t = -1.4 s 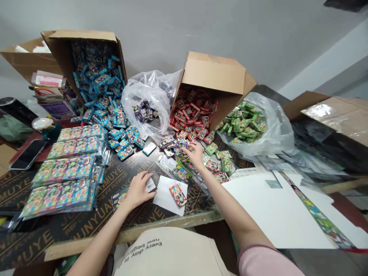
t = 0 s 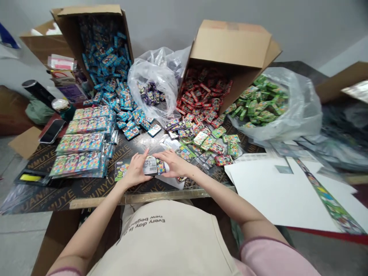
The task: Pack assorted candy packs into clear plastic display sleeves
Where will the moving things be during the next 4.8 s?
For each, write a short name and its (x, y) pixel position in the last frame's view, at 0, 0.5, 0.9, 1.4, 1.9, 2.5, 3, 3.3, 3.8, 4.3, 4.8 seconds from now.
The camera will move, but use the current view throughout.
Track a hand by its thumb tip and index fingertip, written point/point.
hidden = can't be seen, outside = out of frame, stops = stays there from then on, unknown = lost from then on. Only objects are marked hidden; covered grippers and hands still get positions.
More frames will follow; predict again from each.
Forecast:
clear plastic display sleeve with printed card: (137, 168) (141, 165) (144, 165) (143, 164) (141, 166) (139, 172) (131, 168) (129, 168) (134, 166) (141, 163) (145, 173)
red candy pack: hidden hidden (198, 127) (166, 152) (159, 158) hidden hidden hidden hidden hidden hidden
green candy pack: hidden hidden hidden hidden (201, 137) (200, 133) (151, 149) (151, 153) (149, 152) (143, 153) hidden
left hand: (150, 174)/(148, 148) (154, 170)/(146, 144) (155, 172)/(148, 147) (154, 170)/(146, 143) (154, 172)/(144, 144) (150, 173)/(153, 158) (141, 171)/(137, 148) (140, 172)/(131, 147) (146, 172)/(130, 144) (152, 167)/(132, 142) (138, 154)/(138, 153)
right hand: (160, 175)/(151, 155) (184, 141)/(185, 129) (194, 132)/(202, 117) (166, 161)/(163, 143) (159, 174)/(157, 150) (194, 139)/(196, 128) (150, 144)/(153, 142) (153, 162)/(145, 145) (148, 163)/(150, 141) (153, 163)/(152, 139) (153, 150)/(156, 143)

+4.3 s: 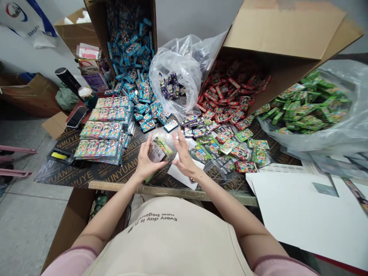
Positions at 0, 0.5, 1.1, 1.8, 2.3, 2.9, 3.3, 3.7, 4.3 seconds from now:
clear plastic display sleeve with printed card: (156, 157) (160, 168) stops
white sticker sheet: (184, 173) (184, 173) (184, 173) (184, 173) (183, 170) (182, 155) stops
red candy pack: (193, 172) (193, 172) (193, 172) (193, 172) (192, 172) (188, 165) stops
left hand: (167, 162)/(150, 134) (154, 148)/(154, 147) (158, 151)/(155, 149) (157, 154)/(156, 156) (154, 157)/(163, 155) (157, 155)/(164, 154) (154, 156)/(155, 158) (159, 155)/(157, 157) (158, 156)/(161, 156)
right hand: (171, 159)/(170, 134) (170, 145)/(173, 139) (165, 150)/(164, 148) (199, 153)/(197, 154) (196, 162)/(197, 164) (186, 144)/(189, 147) (156, 155)/(161, 155) (154, 154)/(160, 153) (166, 153)/(166, 155)

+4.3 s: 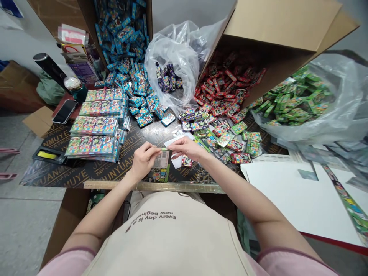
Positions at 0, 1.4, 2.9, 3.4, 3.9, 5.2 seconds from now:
clear plastic display sleeve with printed card: (159, 166) (179, 228) (148, 192) (82, 156) (92, 156) (90, 155)
clear plastic display sleeve with printed card: hidden hidden (206, 159) (206, 159) (207, 150) (171, 219)
left hand: (159, 151)/(162, 151) (168, 202)/(169, 197) (142, 191)/(140, 180) (85, 149)/(87, 154) (99, 154)/(105, 161) (171, 217)/(180, 193)
right hand: (167, 148)/(167, 150) (180, 228)/(170, 208) (161, 191)/(160, 175) (180, 178)/(177, 172) (194, 148)/(201, 139) (177, 192)/(182, 181)

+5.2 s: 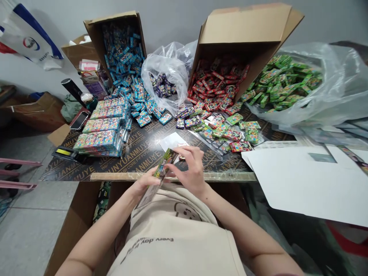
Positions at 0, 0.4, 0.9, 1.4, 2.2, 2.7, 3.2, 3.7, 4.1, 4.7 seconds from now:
clear plastic display sleeve with printed card: (158, 176) (162, 177) (154, 180) (163, 179) (169, 158) (164, 157) (163, 148) (163, 150) (161, 152) (161, 154)
left hand: (161, 183)/(172, 168) (161, 196)/(165, 162) (164, 173)/(168, 175) (161, 170)/(147, 181) (169, 152)/(165, 156) (151, 134)/(159, 140) unknown
right hand: (166, 163)/(169, 151) (162, 185)/(164, 179) (164, 166)/(167, 150) (163, 163)/(163, 157) (180, 132)/(174, 136) (172, 135)/(168, 135) (169, 127)/(168, 123) (175, 137)/(169, 138) (165, 141)/(165, 140) (168, 150)/(163, 145)

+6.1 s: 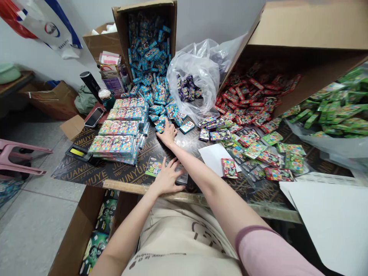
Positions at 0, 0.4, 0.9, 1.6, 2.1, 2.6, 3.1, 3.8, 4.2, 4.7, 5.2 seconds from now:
clear plastic display sleeve with printed card: (166, 171) (166, 171) (170, 179) (173, 181) (176, 180) (173, 177) (170, 179) (171, 184) (171, 176) (168, 174) (165, 175)
blue candy pack: (163, 127) (197, 152) (216, 180) (214, 189) (214, 191) (214, 186) (206, 191) (204, 191) (196, 176) hidden hidden
left hand: (187, 189)/(187, 170) (186, 189)/(190, 167) (191, 192)/(194, 171) (191, 194)/(199, 167) (191, 193)/(191, 157) (187, 190)/(192, 157) (186, 194)/(196, 172) (189, 199)/(199, 168) (189, 186)/(189, 154) (186, 180)/(181, 150) (188, 184)/(183, 164)
right hand: (158, 133)/(167, 119) (192, 159)/(203, 138) (208, 188)/(219, 167) (209, 196)/(208, 175) (211, 204)/(209, 177) (210, 195)/(213, 172) (204, 201)/(202, 178) (202, 201)/(199, 174) (196, 190)/(200, 167) (189, 181)/(186, 178) (197, 138)/(201, 128)

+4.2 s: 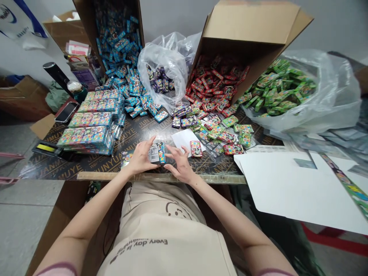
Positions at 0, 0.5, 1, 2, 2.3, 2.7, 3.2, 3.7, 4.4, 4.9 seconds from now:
clear plastic display sleeve with printed card: (141, 156) (139, 155) (140, 159) (135, 158) (139, 158) (139, 159) (143, 159) (144, 162) (151, 154) (152, 156)
purple candy pack: (177, 122) (177, 122) (174, 119) (160, 149) (163, 154) (168, 154) (162, 156) hidden hidden hidden
red candy pack: hidden hidden hidden hidden hidden hidden hidden hidden (193, 138) (180, 146)
left hand: (159, 164)/(156, 135) (157, 160)/(149, 132) (161, 164)/(157, 148) (152, 162)/(146, 138) (156, 166)/(150, 138) (155, 168)/(150, 138) (158, 168)/(151, 138) (162, 165)/(159, 143) (165, 163)/(156, 135) (167, 167)/(155, 134)
right hand: (163, 165)/(165, 144) (157, 159)/(157, 158) (169, 124)/(172, 115) (160, 158)/(158, 140) (164, 164)/(162, 145) (171, 163)/(167, 143) (161, 168)/(160, 144) (198, 129)/(207, 115) (193, 147)/(188, 122) (174, 160)/(185, 132)

